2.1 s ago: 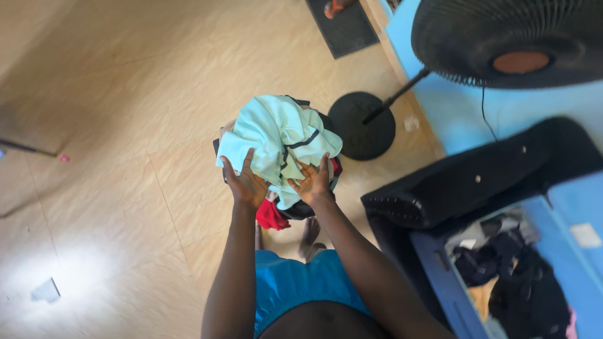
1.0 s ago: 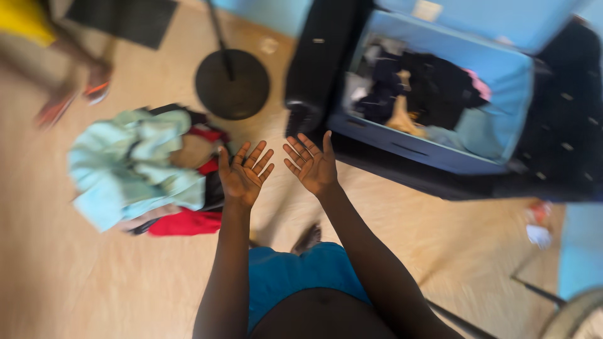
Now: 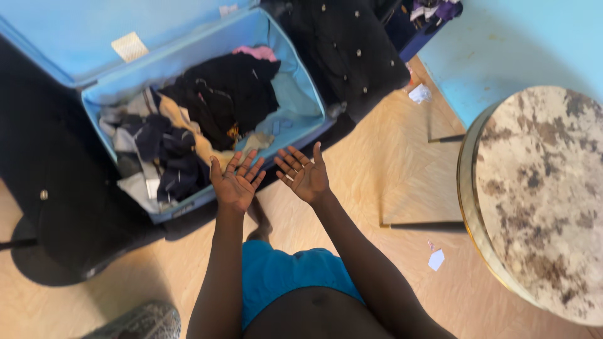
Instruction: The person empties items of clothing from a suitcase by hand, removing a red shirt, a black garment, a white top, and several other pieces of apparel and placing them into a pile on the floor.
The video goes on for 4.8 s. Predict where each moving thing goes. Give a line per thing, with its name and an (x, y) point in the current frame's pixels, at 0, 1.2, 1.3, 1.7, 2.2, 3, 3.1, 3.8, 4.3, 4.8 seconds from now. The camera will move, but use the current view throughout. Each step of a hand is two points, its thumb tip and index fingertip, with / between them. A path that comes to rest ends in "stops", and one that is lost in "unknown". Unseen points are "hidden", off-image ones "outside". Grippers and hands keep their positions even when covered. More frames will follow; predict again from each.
black garment: (231, 94) (231, 94) (231, 94) (238, 106) (237, 94) (273, 97) (275, 102) (284, 27) (232, 1) (226, 48)
left hand: (211, 159)/(242, 152) (264, 72)/(232, 51) (244, 65)/(227, 65) (200, 104)/(212, 110) (200, 120)/(211, 125) (209, 102)/(215, 105) (214, 99)/(207, 97) outside outside outside
right hand: (320, 144)/(288, 148) (251, 81)/(256, 47) (255, 70)/(256, 64) (248, 104)/(262, 103) (259, 89)/(255, 91) (318, 57)/(292, 53) (322, 62)/(299, 60) (345, 25)/(342, 16) (270, 87)/(288, 57) (267, 105)/(267, 96)

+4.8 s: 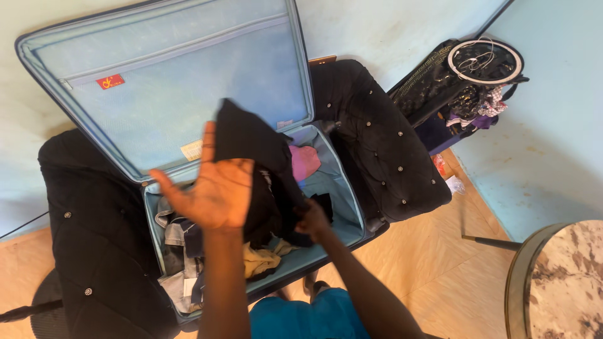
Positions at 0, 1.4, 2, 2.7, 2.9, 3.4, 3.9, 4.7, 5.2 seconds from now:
black garment: (267, 169) (302, 265) outside outside hidden hidden hidden outside outside
left hand: (151, 178)/(216, 126) (181, 304)/(236, 218) outside unknown
right hand: (300, 208)/(301, 197) (449, 267)/(360, 210) outside/(344, 319) outside outside unknown

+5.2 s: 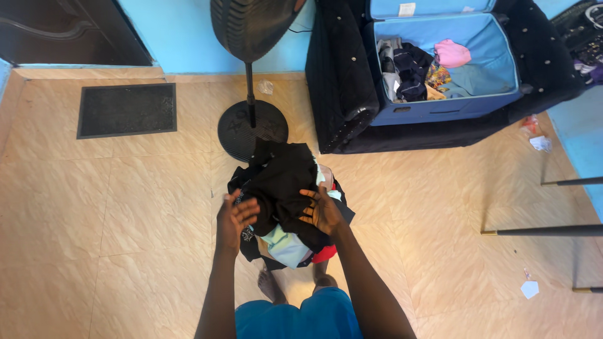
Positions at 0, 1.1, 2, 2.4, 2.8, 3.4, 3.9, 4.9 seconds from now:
black garment: (281, 188) (354, 241) stops
pink garment: (452, 53) (452, 53) (452, 53) (452, 53) (452, 53) (452, 53) (455, 42) (486, 8)
left hand: (225, 196)/(239, 190) (399, 115)/(419, 116) (490, 53)/(502, 66) (482, 31)/(495, 41) (470, 20)/(474, 30) (458, 21)/(457, 32) (449, 31)/(446, 42) outside
right hand: (324, 182)/(301, 192) (498, 141)/(459, 131) (560, 86)/(526, 80) (539, 53)/(512, 54) (516, 40)/(491, 44) (468, 37)/(459, 44) (471, 38)/(468, 38) outside

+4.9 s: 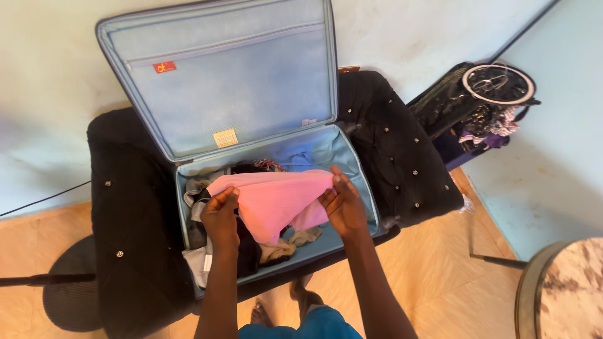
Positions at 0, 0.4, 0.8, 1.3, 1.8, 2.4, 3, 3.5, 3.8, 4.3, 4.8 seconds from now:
pink garment: (275, 200) (299, 231) (326, 238) (296, 298) outside outside outside outside outside outside outside
left hand: (235, 193)/(232, 189) (272, 241)/(265, 214) (277, 255)/(278, 251) outside/(249, 327) outside outside unknown
right hand: (338, 177)/(332, 166) (332, 203)/(325, 183) (412, 234)/(385, 213) outside/(356, 312) outside outside unknown

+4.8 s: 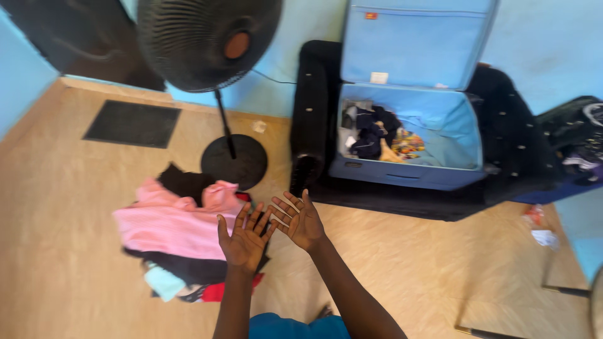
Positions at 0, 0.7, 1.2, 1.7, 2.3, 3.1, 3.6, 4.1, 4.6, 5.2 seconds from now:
navy and grey garment: (363, 131) (363, 131) (363, 131) (363, 131) (361, 119) (381, 97) (473, 52) (473, 83) (458, 64) (445, 66)
left hand: (218, 216)/(249, 204) (382, 133)/(400, 138) (385, 100)/(398, 109) (381, 77)/(392, 84) (365, 101)/(367, 109) (368, 101)/(373, 108) (392, 68)/(397, 73) (432, 98)/(437, 121) (403, 37)/(428, 41) (394, 28)/(419, 20)
right hand: (306, 191)/(283, 194) (454, 149)/(425, 145) (438, 120)/(416, 120) (410, 98)/(394, 106) (387, 108)/(379, 110) (408, 86)/(404, 87) (543, 45)/(522, 21) (569, 52)/(551, 25) (565, 60)/(512, 52) (544, 49)/(489, 41)

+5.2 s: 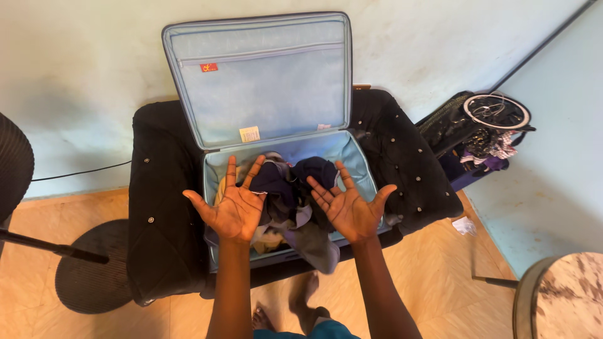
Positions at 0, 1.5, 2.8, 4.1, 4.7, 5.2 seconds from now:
navy and grey garment: (292, 202) outside outside outside outside outside
right hand: (396, 188)/(335, 161) outside outside outside outside outside

